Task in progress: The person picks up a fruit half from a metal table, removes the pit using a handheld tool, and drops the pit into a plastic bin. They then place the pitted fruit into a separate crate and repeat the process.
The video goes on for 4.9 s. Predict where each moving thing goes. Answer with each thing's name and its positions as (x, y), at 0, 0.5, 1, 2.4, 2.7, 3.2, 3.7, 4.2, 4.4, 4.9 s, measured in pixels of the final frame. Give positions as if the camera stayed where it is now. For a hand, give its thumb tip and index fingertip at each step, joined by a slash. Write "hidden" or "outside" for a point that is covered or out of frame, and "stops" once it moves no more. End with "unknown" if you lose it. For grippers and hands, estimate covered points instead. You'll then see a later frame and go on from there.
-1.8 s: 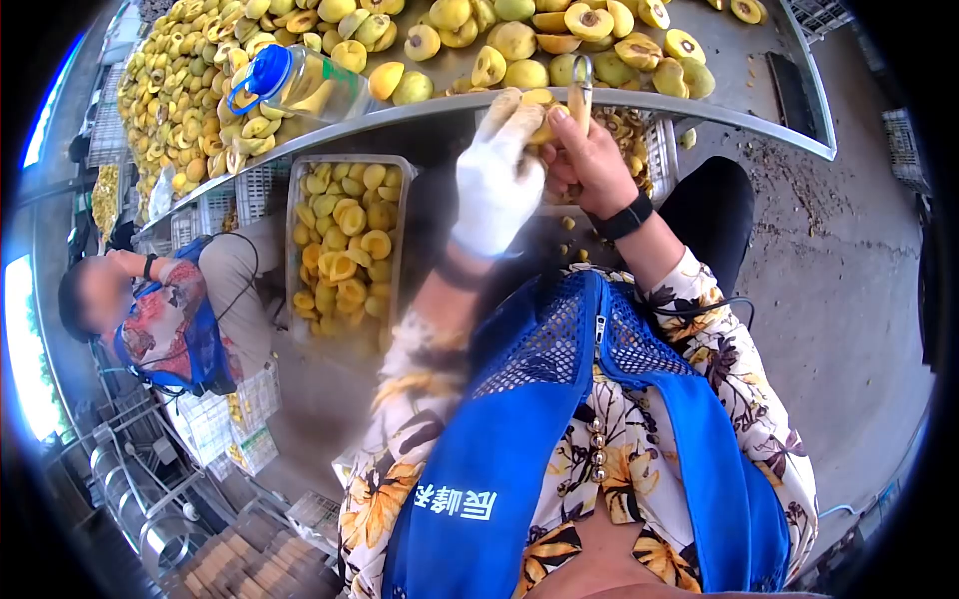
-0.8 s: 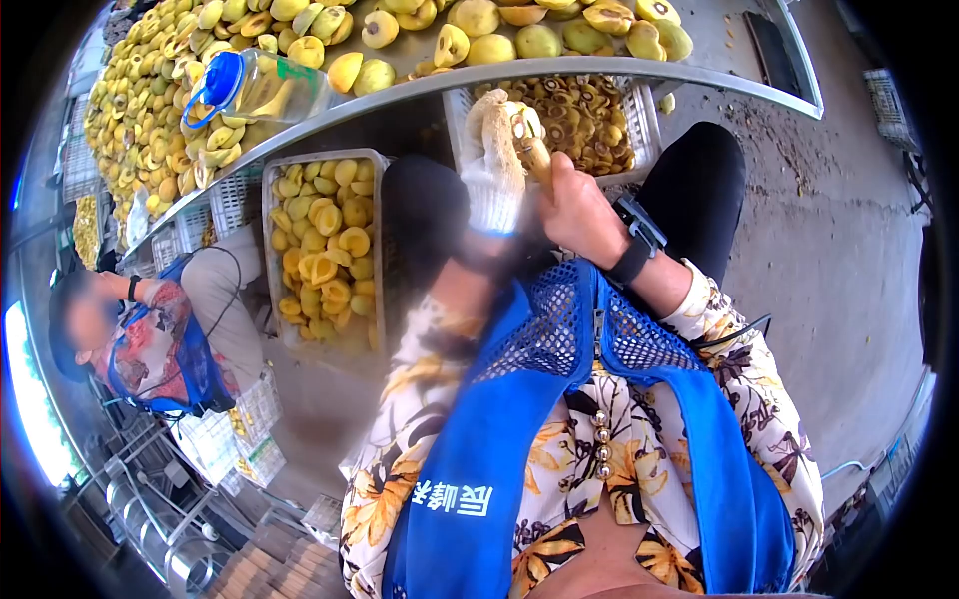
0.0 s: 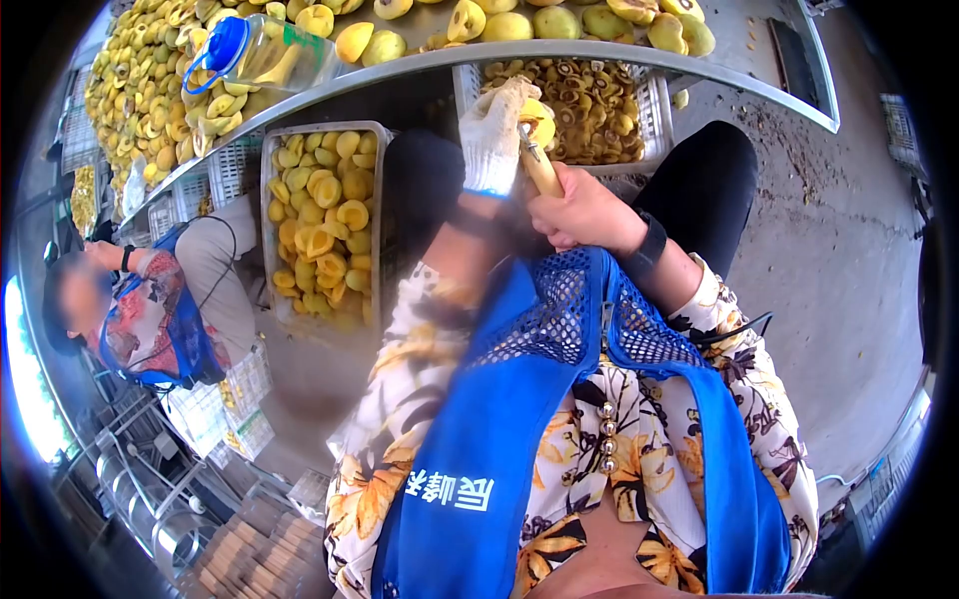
wooden-handled pitting tool: (536, 162) (548, 98) (484, 129) (521, 104) (521, 130) (521, 146) (548, 99) (531, 139) (535, 137) (537, 146)
yellow peach half: (535, 124) (480, 120) (377, 167) hidden hidden hidden hidden hidden hidden hidden
yellow peach half: (466, 21) (466, 21) (466, 21) (478, 106) (494, 107) (497, 125) (512, 124) (490, 112) (507, 112) (512, 125)
left hand: (512, 82)/(532, 94) (445, 89)/(481, 95) (358, 148)/(374, 142) (438, 87)/(465, 79) (459, 83)/(478, 76) (486, 83)/(506, 94) (477, 61)/(529, 83) (436, 81)/(488, 80) (457, 84)/(504, 81) (485, 79)/(517, 92)
right hand: (531, 207)/(534, 201) (527, 124)/(537, 109) (487, 154)/(495, 142) (508, 127)/(530, 107) (518, 164)/(544, 156) (535, 184)/(541, 165) (520, 120)/(531, 95) (525, 165)/(553, 159) (535, 168)/(556, 160) (555, 182)/(564, 167)

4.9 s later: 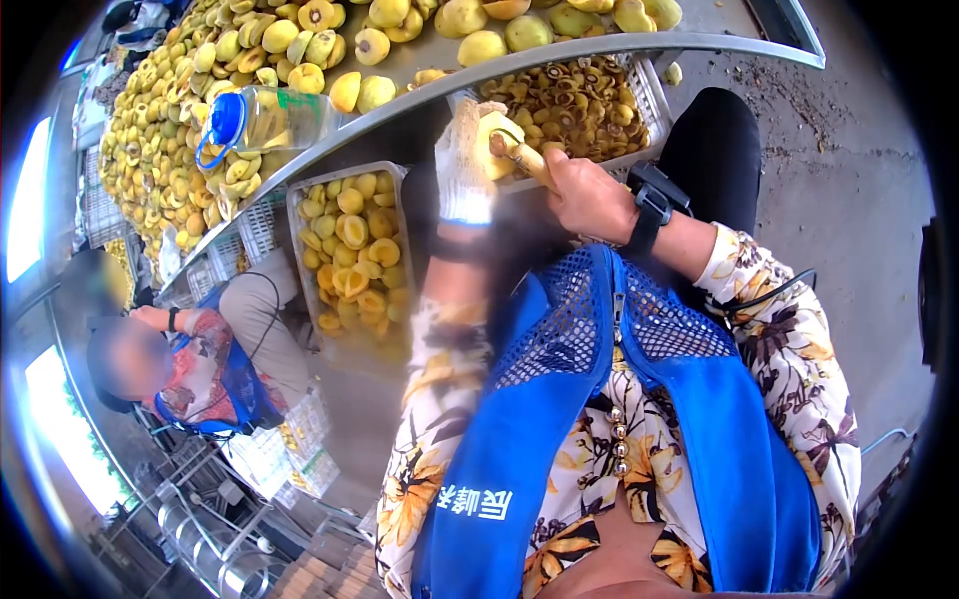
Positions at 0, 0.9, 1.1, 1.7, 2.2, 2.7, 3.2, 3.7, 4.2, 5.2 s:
wooden-handled pitting tool: (526, 159) (525, 154) (538, 182) (534, 175) (534, 186) (509, 196) (513, 209) (484, 213) (512, 163) (479, 126)
yellow peach half: (499, 144) (509, 137) (524, 152) (507, 147) (515, 153) (489, 170) (491, 180) (471, 183) (354, 263) hidden
yellow peach half: (346, 91) (346, 91) (346, 91) (346, 91) (346, 91) (346, 91) (346, 91) (346, 91) (346, 91) (404, 110)
left hand: (462, 107)/(497, 111) (479, 109)/(505, 109) (509, 111)/(529, 123) (473, 110)/(508, 116) (493, 121)/(510, 131) (481, 141)/(489, 138) (469, 143)/(488, 149) (445, 151)/(464, 152) (330, 251)/(346, 245) (336, 98)/(377, 86)
right hand: (551, 189)/(556, 173) (550, 193)/(557, 181) (554, 210)/(558, 195) (537, 219)/(538, 215) (540, 228)/(534, 217) (521, 234)/(514, 226) (520, 247)/(517, 238) (502, 251)/(491, 247) (514, 206)/(514, 197) (487, 156)/(504, 136)

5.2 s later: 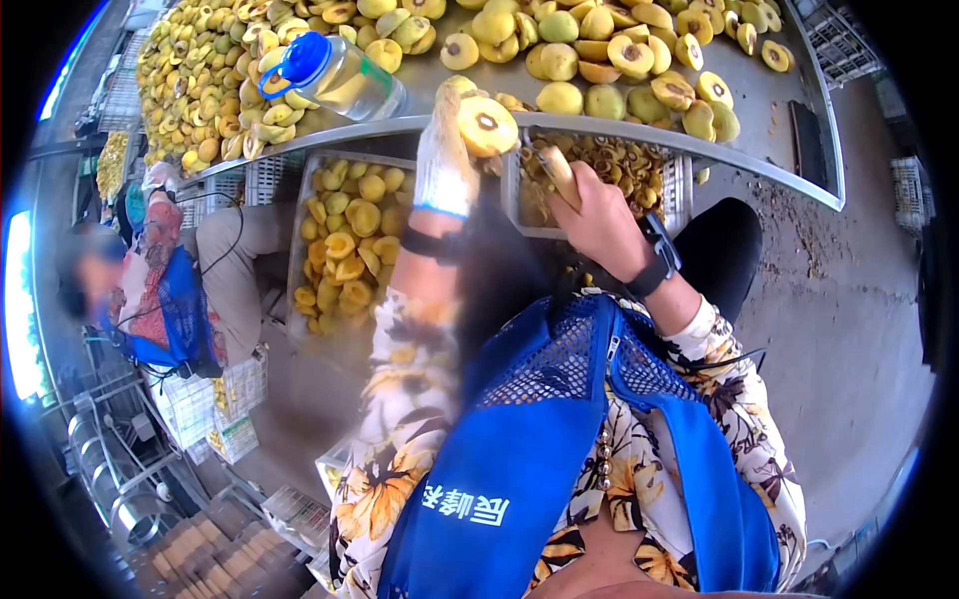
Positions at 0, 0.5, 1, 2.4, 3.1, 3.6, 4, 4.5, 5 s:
wooden-handled pitting tool: (556, 169) (559, 190) (609, 167) (585, 217) (595, 233) (584, 239) (579, 246) (574, 241) (582, 215)
yellow peach half: (485, 126) (530, 164) (558, 167) (562, 185) (571, 190) (576, 188) (584, 205) (580, 198) (364, 219)
left hand: (447, 89)/(480, 96) (508, 118)/(542, 133) (529, 136)/(562, 127) (535, 161)/(573, 166) (532, 161)/(582, 166) (564, 176)/(578, 167) (569, 180)/(583, 186) (567, 180)/(576, 178) (363, 209)/(354, 207)
right hand: (554, 198)/(571, 186) (564, 216)/(581, 209) (579, 187)/(593, 170) (590, 251)/(600, 241) (585, 273)/(582, 265) (573, 271)/(573, 263) (568, 283)/(567, 271) (566, 272)/(560, 267) (568, 238)/(573, 239)

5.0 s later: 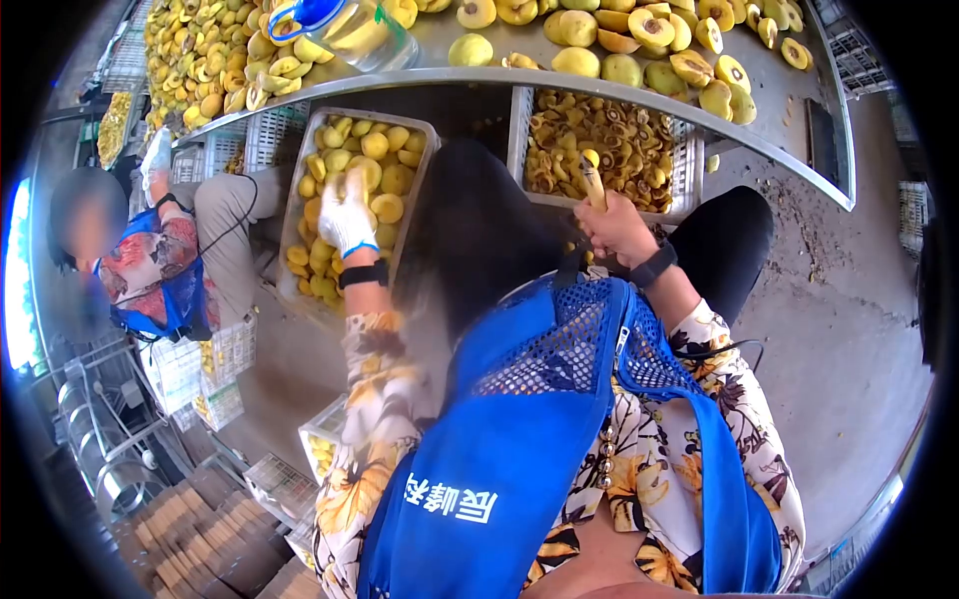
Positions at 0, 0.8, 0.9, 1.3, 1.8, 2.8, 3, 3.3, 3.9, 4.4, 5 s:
wooden-handled pitting tool: (592, 183) (612, 177) (615, 176) (622, 167) (597, 184) (600, 187) (598, 188) (596, 186) (589, 200) (576, 198) (576, 198)
yellow-green peach half: (470, 49) (484, 83) (513, 129) (586, 166) (577, 159) (577, 165) (579, 164) (578, 166) (569, 174) (568, 170) (579, 170)
left hand: (360, 162)/(351, 161) (456, 53)/(495, 59) (499, 97)/(527, 100) (587, 136)/(597, 139) (555, 119)/(590, 136) (551, 132)/(587, 140) (554, 135)/(589, 142) (558, 141)/(585, 143) (570, 143)/(586, 151) (562, 140)/(575, 139) (577, 136)/(586, 146)
right hand: (575, 206)/(581, 207) (599, 206)/(591, 205) (604, 202)/(592, 204) (601, 196)/(611, 202) (593, 212)/(612, 210) (600, 220)/(612, 201) (601, 220)/(611, 205) (600, 222)/(611, 207) (590, 242)/(587, 241) (565, 240)/(566, 241) (575, 229)/(578, 223)

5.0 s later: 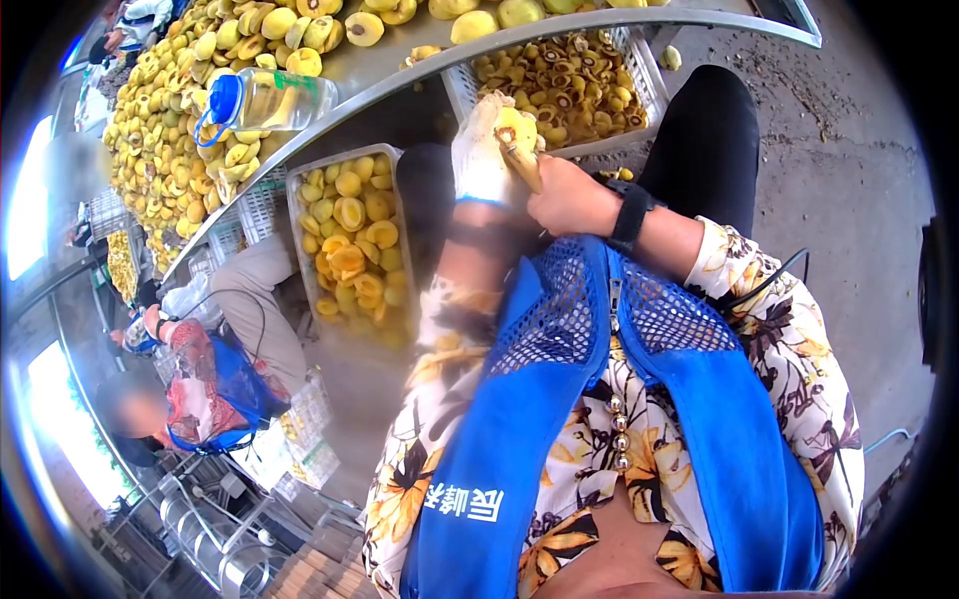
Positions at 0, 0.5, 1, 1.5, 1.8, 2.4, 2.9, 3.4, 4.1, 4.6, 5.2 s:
wooden-handled pitting tool: (521, 162) (519, 161) (514, 162) (534, 127) (528, 144) (516, 40) (500, 75) (501, 94) (481, 172) (516, 129) (512, 145)
yellow-green peach half: (515, 132) (511, 126) (504, 126) (361, 225) hidden hidden hidden hidden hidden hidden hidden
yellow peach half: (364, 28) (364, 28) (364, 28) (364, 28) (364, 28) (413, 51) (489, 113) (505, 121) (502, 123) (490, 112) (495, 117)
left hand: (490, 102)/(507, 106) (484, 101)/(503, 98) (482, 99)/(496, 98) (336, 213)/(350, 209) (313, 141)/(291, 142) (412, 62)/(380, 8) (434, 96)/(471, 80) (478, 96)/(492, 86) (473, 106)/(488, 96) (457, 100)/(457, 84) (458, 94)/(466, 85)
right hand: (532, 193)/(536, 185) (526, 202)/(527, 201) (522, 205)/(516, 197) (528, 162)/(535, 160) (531, 172)/(539, 180) (496, 79)/(503, 64) (488, 105)/(492, 87) (505, 116)/(512, 97) (505, 183)/(502, 170) (529, 159)/(542, 143) (520, 176)/(521, 157)

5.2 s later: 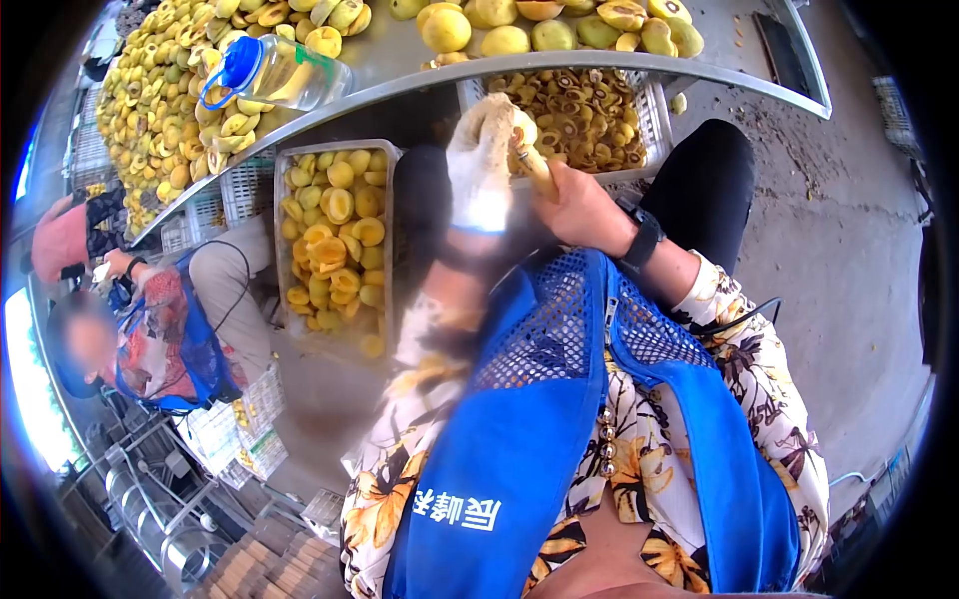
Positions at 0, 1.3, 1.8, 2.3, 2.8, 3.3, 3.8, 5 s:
wooden-handled pitting tool: (533, 163) (508, 186) (534, 161) (533, 134) (524, 141) (521, 163) (522, 178) (566, 156)
yellow peach half: (517, 133) (473, 145) hidden hidden hidden hidden hidden hidden
yellow peach half: (445, 30) (445, 30) (445, 30) (443, 78) (501, 109) (508, 130) (521, 146) hidden
left hand: (497, 105)/(502, 98) (435, 125)/(465, 130) (414, 61)/(381, 53) (396, 59)/(442, 50) (462, 92)/(492, 81) (481, 101)/(498, 99) (502, 109)/(525, 120) (458, 20)/outside
right hand: (536, 195)/(539, 177) (515, 230)/(513, 220) (530, 189)/(544, 181) (535, 160)/(547, 142) (539, 173)/(550, 159) (531, 190)/(533, 179) (525, 223)/(522, 214) (568, 180)/(577, 170)

